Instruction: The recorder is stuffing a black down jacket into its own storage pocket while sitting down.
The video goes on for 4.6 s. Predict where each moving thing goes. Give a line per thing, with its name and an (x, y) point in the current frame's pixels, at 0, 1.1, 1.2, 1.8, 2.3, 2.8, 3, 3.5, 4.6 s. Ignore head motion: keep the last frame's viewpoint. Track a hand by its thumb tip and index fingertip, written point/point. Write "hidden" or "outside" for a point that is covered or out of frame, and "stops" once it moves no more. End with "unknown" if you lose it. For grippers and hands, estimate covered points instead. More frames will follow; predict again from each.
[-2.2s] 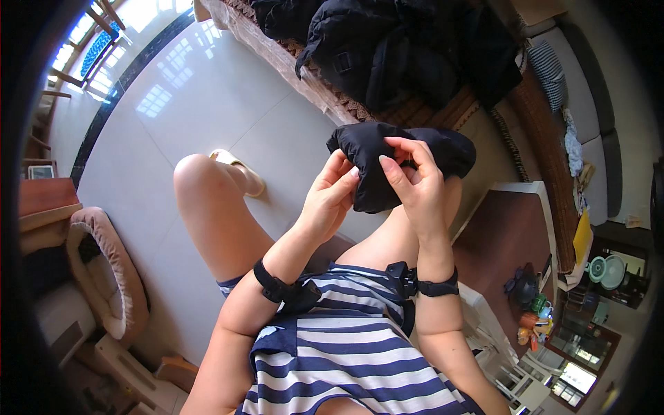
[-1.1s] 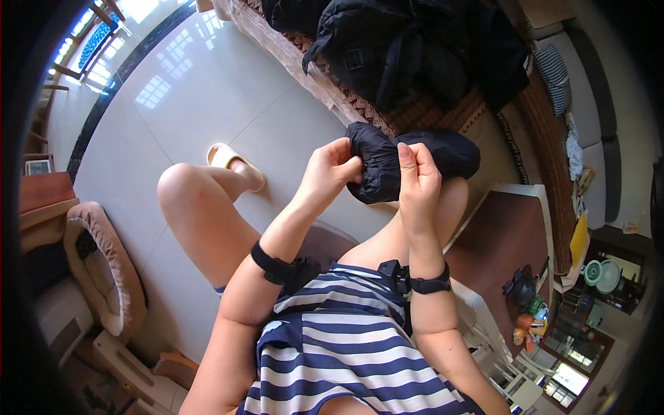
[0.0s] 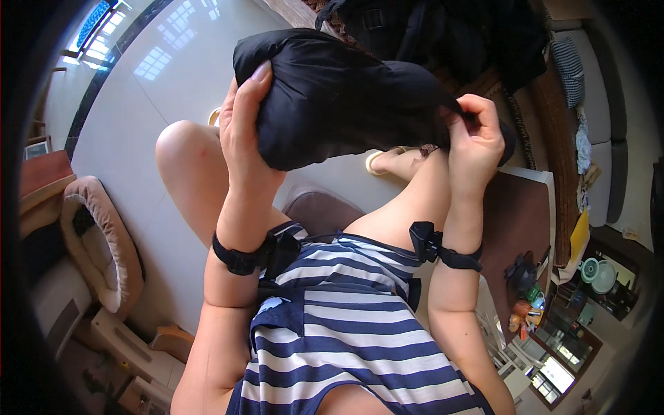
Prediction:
black padded down jacket hood: (353, 104) (379, 116) (379, 118) (376, 114) (376, 111) (380, 113) (376, 109) (378, 115) (379, 119)
left hand: (266, 102)/(264, 58) (308, 112)/(322, 99) (312, 117)/(325, 103) (312, 108)/(317, 101) (335, 127)/(340, 110) (352, 129)/(354, 112) (332, 118)/(337, 109) (325, 111)/(330, 103) (327, 107)/(340, 118)
right hand: (449, 109)/(455, 104) (349, 117)/(359, 100) (347, 116)/(358, 101) (356, 107)/(379, 99) (367, 117)/(377, 129) (373, 99)/(373, 111) (373, 104)/(375, 119) (359, 110)/(369, 115) (381, 97)/(389, 95)

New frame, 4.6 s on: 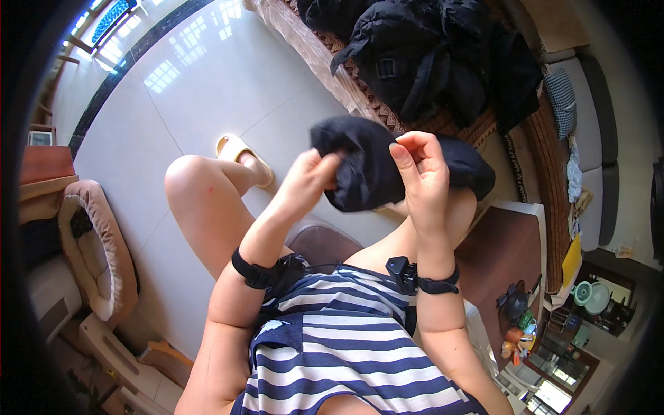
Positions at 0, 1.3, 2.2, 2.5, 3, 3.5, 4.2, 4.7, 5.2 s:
black padded down jacket hood: (386, 164) (382, 160) (381, 174) (384, 170) (388, 179) (386, 185) (374, 173) (415, 134) (424, 128)
left hand: (340, 149)/(350, 160) (311, 141)/(325, 136) (340, 181)/(349, 149) (365, 181)/(370, 152) (361, 175)/(360, 159) (355, 178)/(356, 163) (309, 147)/(310, 139) (394, 132)/(392, 132) (390, 105)/(379, 91)
right hand: (390, 146)/(397, 142) (398, 170)/(408, 158) (424, 175)/(427, 166) (408, 177)/(413, 169) (382, 175)/(388, 165) (395, 170)/(396, 160) (416, 157)/(411, 155) (437, 148)/(439, 148) (410, 141)/(409, 141)

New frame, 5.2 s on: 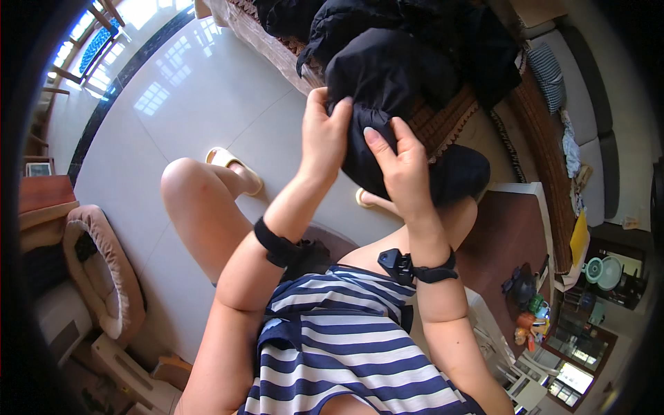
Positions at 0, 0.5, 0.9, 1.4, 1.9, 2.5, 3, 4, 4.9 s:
black padded down jacket hood: (386, 112) (381, 95) (382, 128) (378, 101) (346, 134) (284, 128) (304, 152) (321, 153) (332, 173)
left hand: (350, 95)/(339, 84) (406, 108)/(383, 103) (374, 141)/(364, 142) (312, 68)/(319, 50) (329, 104)/(336, 96) (236, 83)/(251, 82) (259, 103)/(276, 107) (297, 116)/(311, 122) (308, 110)/(309, 120)
right hand: (370, 127)/(371, 127) (412, 99)/(390, 104) (428, 102)/(416, 94) (425, 75)/(430, 73) (394, 92)/(385, 76) (341, 144)/(343, 138) (350, 153)/(362, 162) (362, 124)/(359, 143) (371, 133)/(357, 132)

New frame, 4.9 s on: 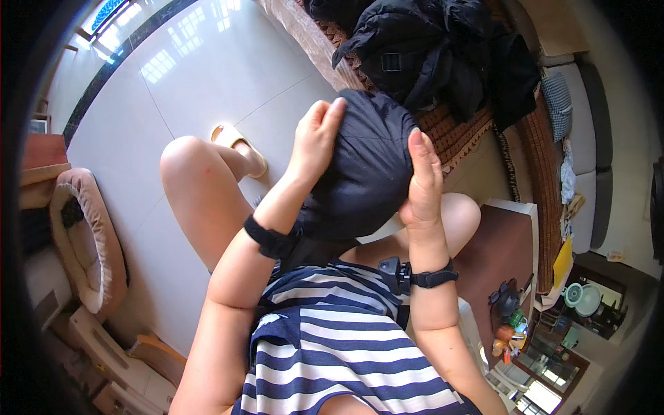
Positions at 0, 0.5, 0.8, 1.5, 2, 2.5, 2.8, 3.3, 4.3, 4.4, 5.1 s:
black padded down jacket hood: (361, 168) (364, 130) (372, 136) (372, 112) (359, 123) (371, 126) (359, 116) (370, 130) (377, 154) (378, 150) (367, 139)
left hand: (346, 101)/(342, 111) (351, 131)/(351, 98) (334, 105)/(348, 100) (404, 161)/(396, 118) (361, 130)/(364, 101) (370, 132)/(369, 106) (349, 112)/(353, 92) (350, 132)/(359, 103) (372, 100)/(365, 96) (363, 101)/(362, 91) (357, 136)/(363, 114)
right hand: (410, 137)/(396, 133) (427, 149)/(388, 137) (420, 150)/(418, 127) (448, 121)/(411, 109) (403, 129)/(412, 133) (399, 147)/(416, 142) (385, 149)/(402, 122) (410, 138)/(411, 138) (413, 119)/(399, 120) (422, 122)/(419, 126) (408, 149)/(408, 132)

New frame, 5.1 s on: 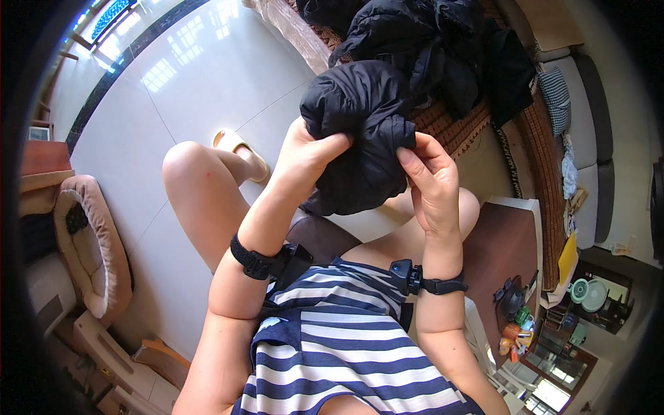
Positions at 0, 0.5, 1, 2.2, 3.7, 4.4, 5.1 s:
black padded down jacket hood: (361, 137) (364, 138) (356, 135) (341, 133) (352, 124) (355, 129) (337, 113)
left hand: (351, 134)/(357, 113) (378, 153)/(376, 124) (361, 141)/(360, 116) (330, 137)/(351, 127) (340, 122)/(350, 103) (362, 149)/(365, 125) (351, 134)/(345, 121)
right hand: (402, 145)/(401, 128) (406, 144)/(408, 135) (395, 145)/(400, 139) (397, 142)/(402, 131) (396, 136)/(394, 130) (389, 151)/(391, 133) (376, 151)/(385, 139)

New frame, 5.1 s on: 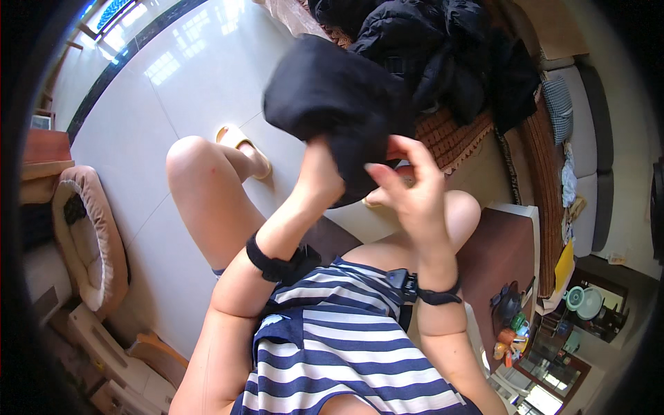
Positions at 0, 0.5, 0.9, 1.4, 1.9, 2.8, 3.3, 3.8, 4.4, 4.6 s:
black padded down jacket hood: (348, 114) (365, 127) (394, 127) (388, 156) (377, 148) (361, 168) (359, 147) (360, 159) (361, 160) (355, 160)
left hand: (360, 136)/(356, 122) (357, 134)/(353, 119) (383, 143)/(381, 130) (390, 161)/(382, 124) (375, 163)/(373, 140) (372, 173)/(368, 141) (376, 163)/(372, 140) (362, 151)/(360, 134) (367, 166)/(369, 147) (369, 163)/(374, 139)
right hand: (386, 153)/(395, 142) (403, 154)/(399, 150) (450, 118)/(446, 109) (439, 133)/(429, 124) (434, 131)/(426, 123) (399, 151)/(403, 147) (397, 155)/(401, 144) (409, 151)/(409, 147) (424, 141)/(421, 136) (405, 142)/(403, 145)

